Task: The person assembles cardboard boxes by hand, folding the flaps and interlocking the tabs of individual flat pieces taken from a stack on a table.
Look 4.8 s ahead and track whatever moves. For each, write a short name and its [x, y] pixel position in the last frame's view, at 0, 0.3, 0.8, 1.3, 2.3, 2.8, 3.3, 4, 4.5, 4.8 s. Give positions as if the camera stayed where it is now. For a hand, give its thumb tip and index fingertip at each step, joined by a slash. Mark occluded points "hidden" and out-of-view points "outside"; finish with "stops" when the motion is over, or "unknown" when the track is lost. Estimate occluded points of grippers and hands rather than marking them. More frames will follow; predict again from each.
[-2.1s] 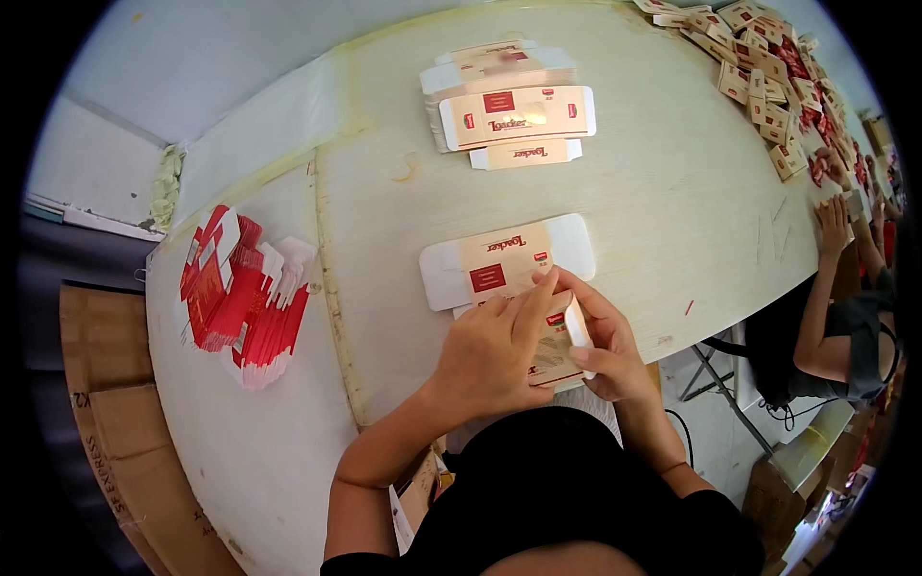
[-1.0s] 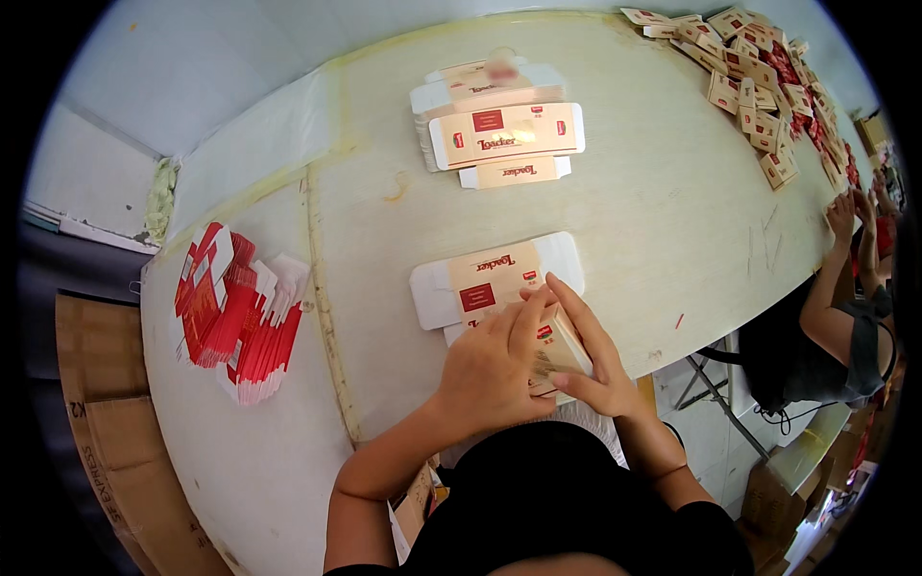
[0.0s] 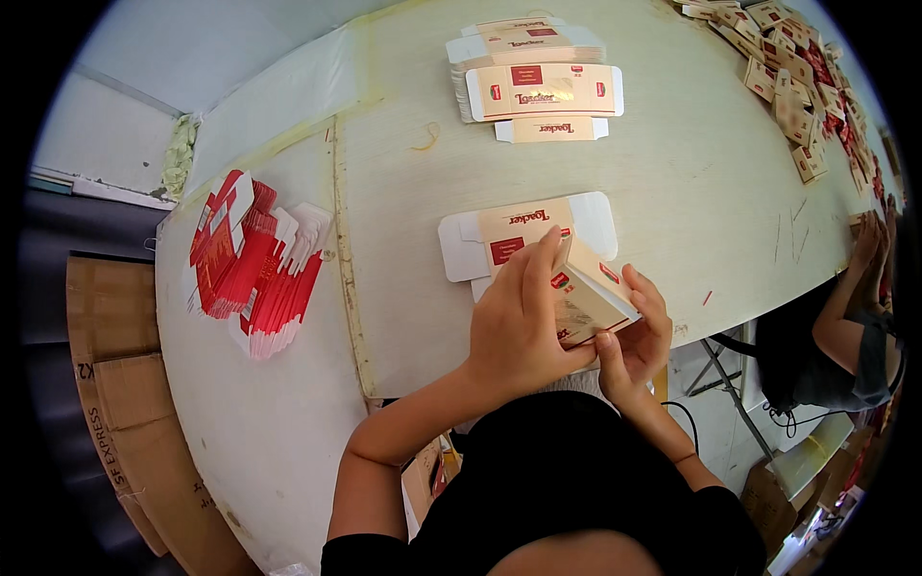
cream Loacker carton: [583, 295] [589, 291] [595, 281] [839, 136] hidden hidden hidden hidden hidden hidden
cream Loacker carton: [524, 245] [524, 245] [524, 245] [524, 245] [555, 284] [573, 304] [565, 317] [568, 319] [566, 311] [692, 224]
left hand: [603, 333]/[554, 226] [600, 327]/[561, 228] [603, 312]/[585, 227] [557, 311]/[546, 203] [560, 321]/[569, 218] [585, 339]/[578, 234] [578, 348]/[562, 231] [573, 342]/[564, 229] [582, 333]/[561, 226] [557, 334]/[520, 196]
right hand: [591, 333]/[629, 291] [595, 329]/[632, 296] [599, 290]/[597, 249] [828, 203]/[813, 187] [616, 289]/[608, 231] [601, 270]/[590, 219] [593, 304]/[577, 239] [602, 302]/[583, 228] [570, 318]/[571, 238] [734, 215]/[719, 178]

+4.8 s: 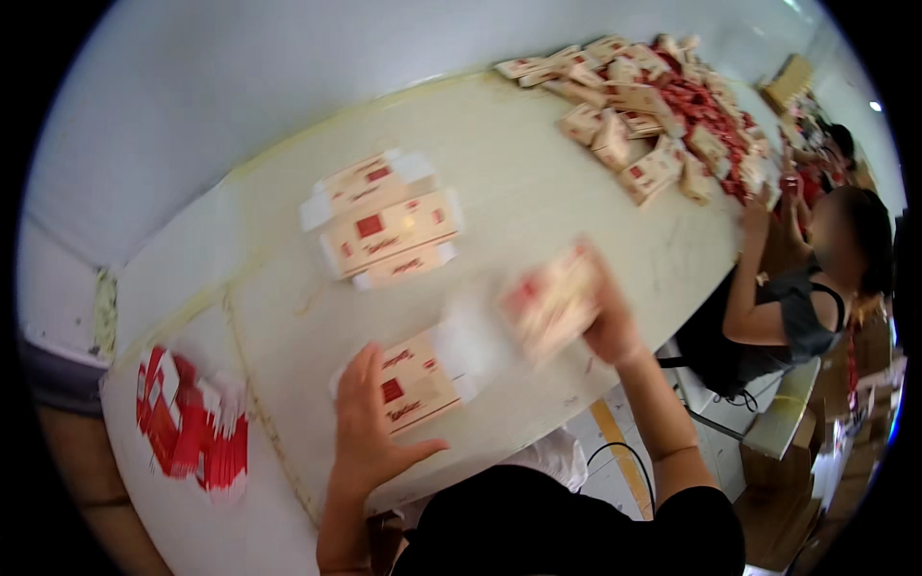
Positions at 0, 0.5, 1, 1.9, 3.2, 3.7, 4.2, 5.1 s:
cream Loacker carton: [411, 383] [408, 383] [418, 406] [449, 429] [453, 434] [443, 434] [440, 435] [455, 415]
left hand: [447, 446]/[376, 348] [432, 420]/[404, 342] [434, 441]/[402, 362] [475, 454]/[437, 388] [471, 451]/[438, 395] [461, 452]/[405, 374] [462, 456]/[407, 376] [491, 427]/[412, 373]
right hand: [583, 288]/[565, 253] [552, 315]/[541, 294] [483, 389]/[464, 337] [488, 382]/[475, 361] [466, 411]/[447, 373] [462, 427]/[437, 372] [470, 431]/[429, 386] [468, 417]/[445, 382]

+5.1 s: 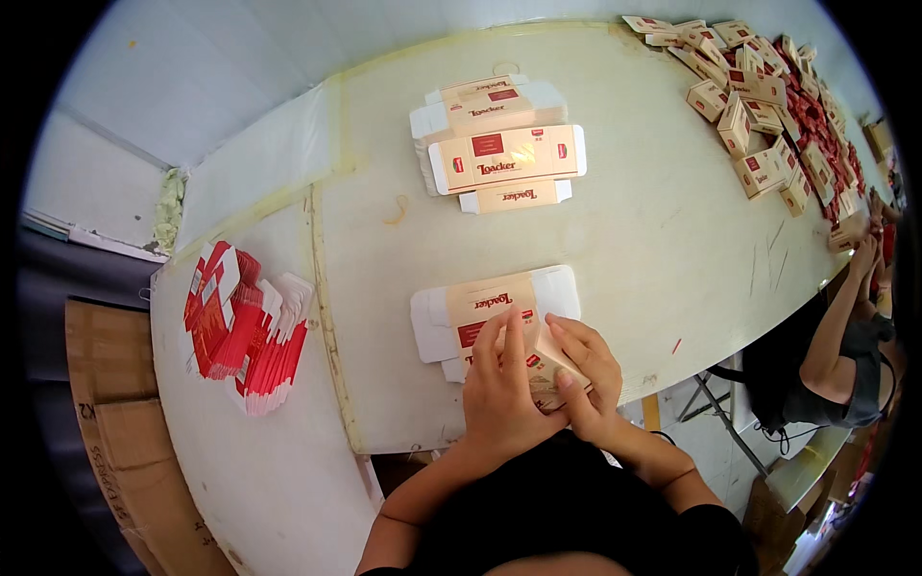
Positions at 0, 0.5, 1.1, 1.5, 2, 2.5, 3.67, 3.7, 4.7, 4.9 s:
cream Loacker carton: [547, 366] [781, 118] hidden hidden hidden hidden hidden hidden hidden hidden
cream Loacker carton: [491, 317] [491, 317] [499, 321] [508, 359] [514, 371] [521, 388] [528, 382] [527, 381] [763, 93] [763, 93]
left hand: [574, 387]/[516, 309] [523, 386]/[499, 283] [506, 367]/[506, 271] [514, 404]/[501, 317] [518, 412]/[520, 334] [532, 421]/[522, 354] [536, 419]/[520, 326] [535, 418]/[520, 325] [506, 375]/[504, 282] [499, 375]/[500, 284]
right hand: [559, 370]/[548, 328] [797, 227]/[782, 204] [615, 319]/[609, 294] [582, 370]/[573, 321] [563, 382]/[564, 304] [599, 403]/[576, 335] [559, 378]/[538, 327] [558, 381]/[537, 328] [702, 257]/[681, 235] [645, 303]/[633, 280]

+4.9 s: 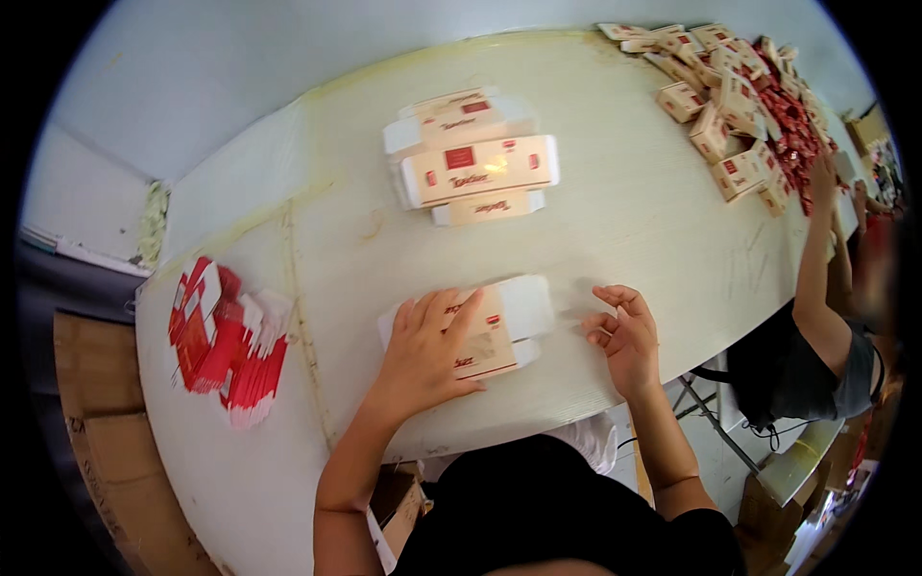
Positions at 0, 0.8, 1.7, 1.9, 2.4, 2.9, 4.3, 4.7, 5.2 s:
cream Loacker carton: [470, 333] [486, 392] [495, 397] [497, 396] [502, 390] [540, 376] hidden hidden hidden
cream Loacker carton: hidden [470, 327] [470, 327] [470, 327] [470, 327] [470, 327] [506, 389] [506, 391] [518, 386]
left hand: [476, 386]/[471, 296] [493, 420]/[498, 337] [513, 426]/[491, 323] [510, 428]/[490, 327] [522, 411]/[484, 328] [545, 425]/[505, 325] [517, 420]/[510, 342] [518, 416]/[496, 324] [521, 419]/[503, 330]
right hand: [618, 310]/[606, 288] [530, 389]/[522, 332] [524, 386]/[508, 329] [531, 387]/[507, 330] [503, 405]/[502, 341] [544, 365]/[529, 319] [546, 365]/[535, 324] [533, 395]/[507, 335] [544, 383]/[521, 331]

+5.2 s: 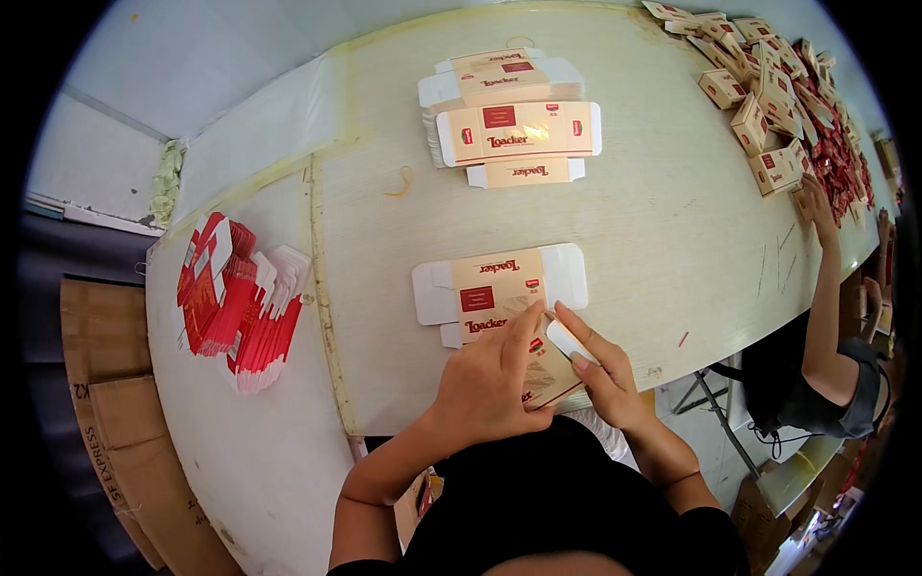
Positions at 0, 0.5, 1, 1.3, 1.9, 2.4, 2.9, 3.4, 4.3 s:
cream Loacker carton: [545, 363] [543, 368] [778, 195] hidden hidden hidden hidden hidden hidden
cream Loacker carton: [498, 291] [498, 291] [498, 291] [502, 299] [522, 352] [530, 362] [540, 359] [544, 360] [547, 366]
left hand: [545, 398]/[538, 302] [553, 391]/[525, 305] [533, 386]/[506, 263] [507, 352]/[502, 250] [513, 390]/[521, 310] [532, 396]/[536, 315] [541, 398]/[540, 299] [541, 394]/[545, 306] [554, 386]/[545, 310]
right hand: [574, 362]/[556, 305] [547, 379]/[533, 322] [794, 247]/[769, 206] [724, 263]/[710, 228] [569, 360]/[581, 285] [558, 356]/[553, 293] [572, 353]/[555, 294] [579, 352]/[560, 295] [549, 376]/[554, 309]

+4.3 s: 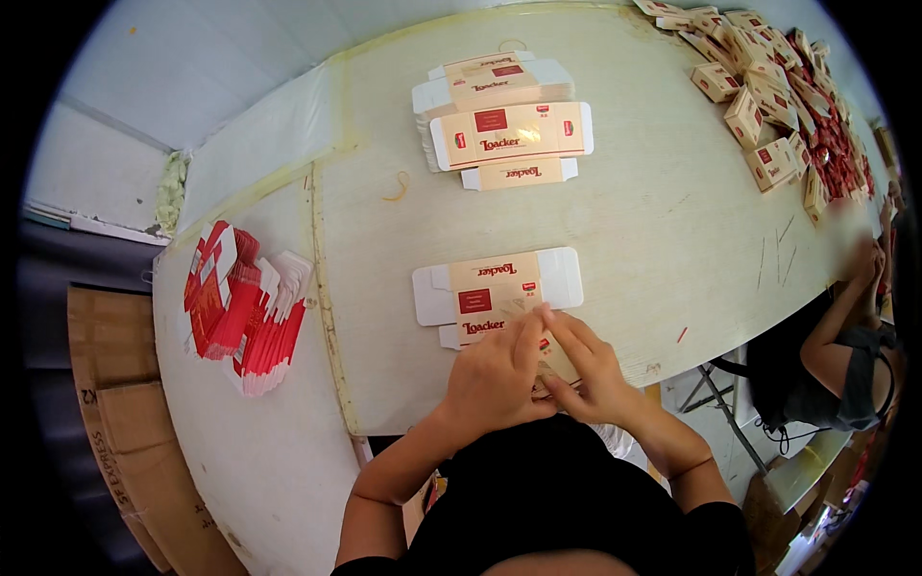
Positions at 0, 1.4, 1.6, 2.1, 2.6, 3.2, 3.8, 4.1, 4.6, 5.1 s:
cream Loacker carton: [496, 294] [500, 304] [507, 325] [520, 355] [523, 359] [530, 362] [522, 363] [528, 365] hidden hidden
left hand: [552, 384]/[539, 308] [507, 353]/[500, 259] [516, 373]/[515, 279] [527, 390]/[509, 299] [540, 384]/[515, 285] [540, 396]/[526, 294] [543, 383]/[517, 289] [548, 392]/[524, 291] [510, 358]/[511, 259] [504, 353]/[506, 262]
right hand: [545, 374]/[547, 307] [584, 323]/[586, 267] [557, 346]/[563, 279] [594, 338]/[564, 302] [544, 371]/[527, 304] [557, 361]/[543, 303] [534, 372]/[524, 309] [533, 378]/[518, 319] [758, 247]/[745, 221] [575, 306]/[591, 256]

